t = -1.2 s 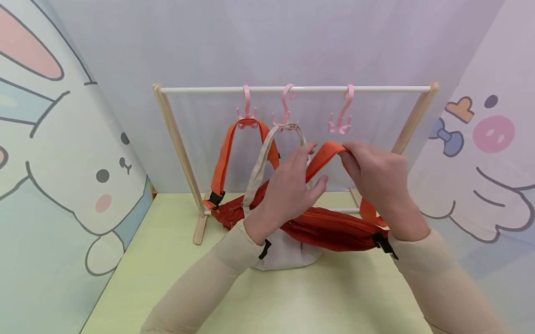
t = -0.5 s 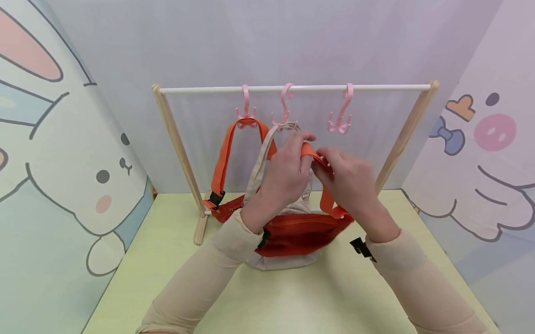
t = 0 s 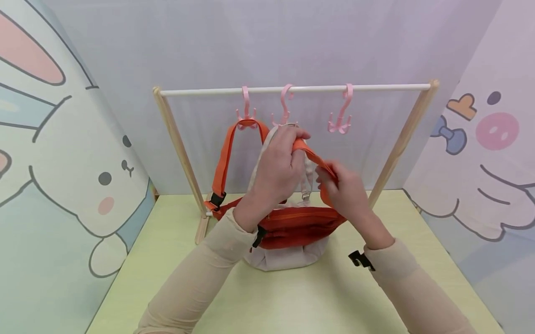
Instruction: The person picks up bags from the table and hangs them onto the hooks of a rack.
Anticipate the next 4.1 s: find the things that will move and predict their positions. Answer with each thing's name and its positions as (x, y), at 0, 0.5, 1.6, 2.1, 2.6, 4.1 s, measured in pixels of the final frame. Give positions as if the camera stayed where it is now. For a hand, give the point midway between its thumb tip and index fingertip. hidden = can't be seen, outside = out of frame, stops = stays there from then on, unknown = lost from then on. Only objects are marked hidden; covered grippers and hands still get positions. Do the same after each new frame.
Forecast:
orange waist bag: (299, 226) (320, 226) (336, 202) (340, 200) (338, 201) (328, 211)
left hand: (305, 140) (313, 144) (320, 116) (323, 113) (322, 117) (316, 151)
right hand: (320, 172) (352, 145) (364, 117) (364, 115) (361, 119) (349, 137)

